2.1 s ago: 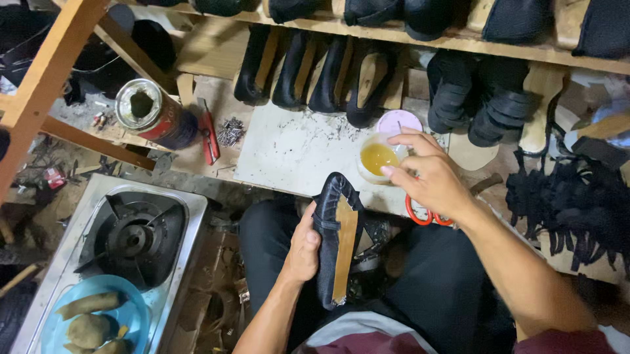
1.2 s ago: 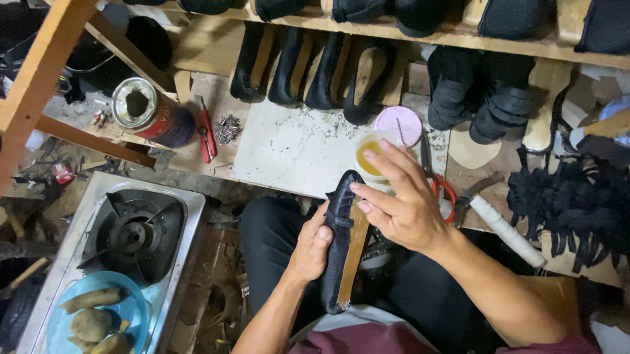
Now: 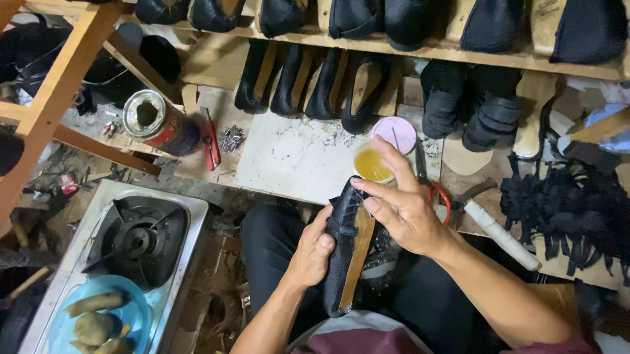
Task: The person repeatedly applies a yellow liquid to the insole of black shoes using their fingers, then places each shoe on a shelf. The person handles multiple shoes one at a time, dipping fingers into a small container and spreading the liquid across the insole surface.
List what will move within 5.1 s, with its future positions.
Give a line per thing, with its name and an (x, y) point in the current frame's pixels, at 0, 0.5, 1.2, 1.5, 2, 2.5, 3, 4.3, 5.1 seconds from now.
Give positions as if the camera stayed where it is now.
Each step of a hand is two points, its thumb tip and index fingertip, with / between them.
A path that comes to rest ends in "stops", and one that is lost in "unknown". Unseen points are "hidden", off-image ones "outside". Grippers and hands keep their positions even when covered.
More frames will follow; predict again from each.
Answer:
black shoe with tan insole: (348, 246) (346, 249) (322, 242) (325, 250) (346, 254) (346, 260) (319, 248) (321, 227) (336, 212)
left hand: (328, 239)/(343, 201) (328, 235)/(344, 203) (297, 223)/(314, 211) (302, 234)/(308, 203) (332, 240)/(336, 205) (332, 230)/(340, 203) (292, 235)/(312, 221) (293, 227)/(320, 209) (316, 216)/(318, 187)
right hand: (369, 204)/(355, 184) (355, 234)/(344, 220) (362, 196)/(372, 167) (375, 191)/(382, 194) (358, 230)/(346, 209) (357, 240)/(345, 227) (360, 178)/(375, 152) (368, 214)/(363, 199) (362, 269)/(350, 252)

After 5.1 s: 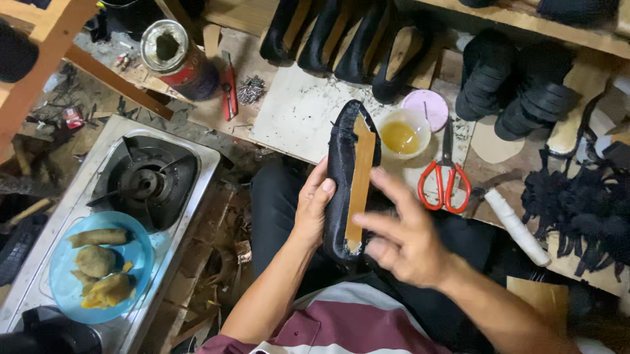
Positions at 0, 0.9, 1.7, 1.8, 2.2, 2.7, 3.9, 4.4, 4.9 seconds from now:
black shoe with tan insole: (351, 182) (367, 192) (373, 195) (374, 200) (346, 178) (314, 207) (344, 221) stops
left hand: (332, 182)/(336, 154) (351, 182)/(360, 161) (355, 197)/(356, 165) (356, 201)/(358, 168) (331, 196)/(321, 157) (278, 189)/(338, 189) (321, 218)/(347, 188) (314, 213)/(344, 186) (310, 214)/(342, 187)
right hand: (374, 240)/(363, 222) (367, 268)/(353, 251) (372, 259)/(364, 237) (376, 252)/(367, 232) (371, 262)/(392, 201) (393, 185)/(397, 144) (388, 188)/(382, 166) (398, 191)/(389, 173) (393, 187)/(388, 175)

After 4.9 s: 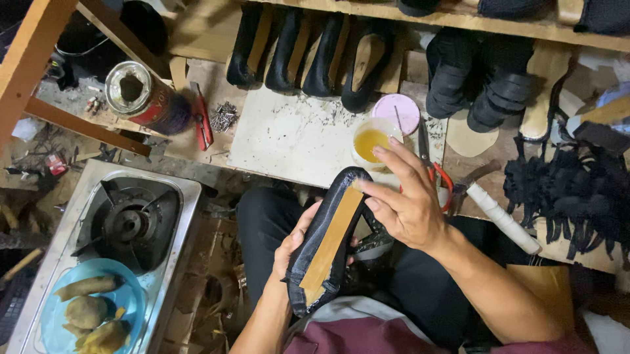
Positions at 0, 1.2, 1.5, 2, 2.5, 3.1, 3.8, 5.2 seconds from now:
black shoe with tan insole: (328, 238) (341, 235) (340, 232) (327, 226) (332, 219) (323, 222) (331, 216) (330, 216)
left hand: (296, 234)/(326, 201) (317, 235)/(331, 201) (316, 232)/(329, 198) (302, 227)/(312, 193) (307, 225)/(317, 187) (299, 225)/(309, 189) (305, 221)/(316, 185) (301, 204)/(318, 183)
right hand: (374, 195)/(368, 184) (363, 223)/(349, 208) (350, 241)/(340, 225) (358, 165)/(369, 151) (354, 226)/(348, 204) (362, 188)/(363, 168) (354, 243)/(346, 225) (330, 300)/(319, 280)

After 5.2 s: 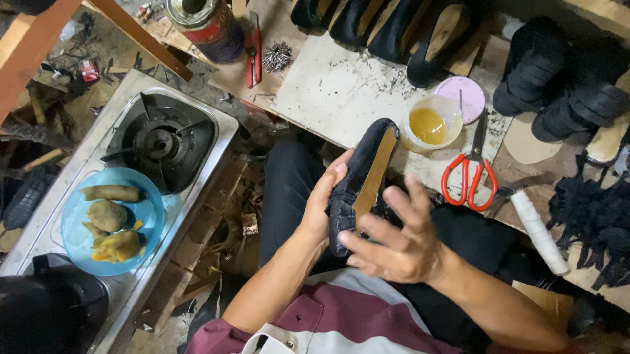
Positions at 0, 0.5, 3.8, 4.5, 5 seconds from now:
black shoe with tan insole: (361, 187) (355, 200) hidden hidden hidden
black shoe with tan insole: hidden hidden hidden (359, 256) (347, 263)
left hand: (337, 167)/(356, 151) (329, 172)/(359, 157) (338, 187)/(339, 170) (343, 232)/(363, 220) (333, 248)/(354, 233)
right hand: (348, 265)/(343, 243) (400, 236)/(406, 189) unknown

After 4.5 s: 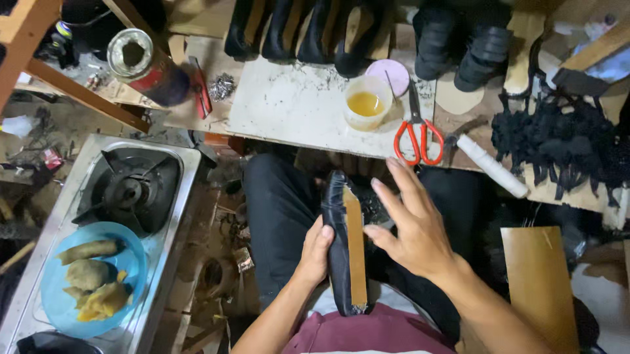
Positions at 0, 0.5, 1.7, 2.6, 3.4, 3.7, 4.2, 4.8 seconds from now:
black shoe with tan insole: (348, 244) (338, 253) (339, 235) (317, 218) (295, 213) (313, 214) (315, 201) (344, 220)
left hand: (325, 224)/(343, 211) (318, 241)/(337, 225) (329, 226)/(331, 209) (292, 208)/(307, 193) (265, 201)/(287, 190) (289, 200)/(300, 182) (296, 192)/(304, 162) (330, 216)/(338, 176)
right hand: (368, 230)/(378, 187) (344, 262)/(345, 233) (338, 248)/(350, 206) (420, 174)/(382, 167) (356, 221)/(351, 206) (354, 133)/(365, 106) (372, 111)/(377, 121) (361, 182)/(348, 164)

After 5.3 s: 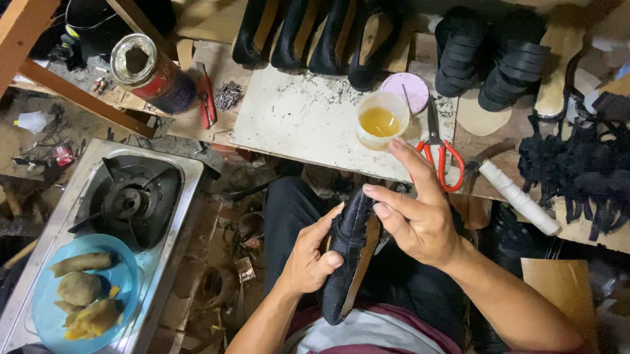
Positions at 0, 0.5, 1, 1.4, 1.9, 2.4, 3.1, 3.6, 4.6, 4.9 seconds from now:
black shoe with tan insole: (351, 254) (348, 254) (322, 242) (308, 252) (334, 258) (331, 262) (320, 253) (345, 253) stops
left hand: (339, 257)/(346, 204) (335, 243)/(345, 202) (292, 218)/(321, 209) (285, 237)/(304, 208) (313, 248)/(334, 210) (307, 236)/(327, 212) (298, 242)/(312, 213) (327, 244)/(338, 213) (325, 233)/(342, 212) (323, 230)/(339, 211)
right hand: (378, 207)/(369, 189) (360, 235)/(352, 217) (363, 168)/(365, 154) (367, 145)/(380, 133) (364, 210)/(347, 197) (350, 221)/(341, 204) (379, 142)/(389, 147) (354, 222)/(343, 201) (357, 235)/(346, 220) (351, 252)/(341, 233)

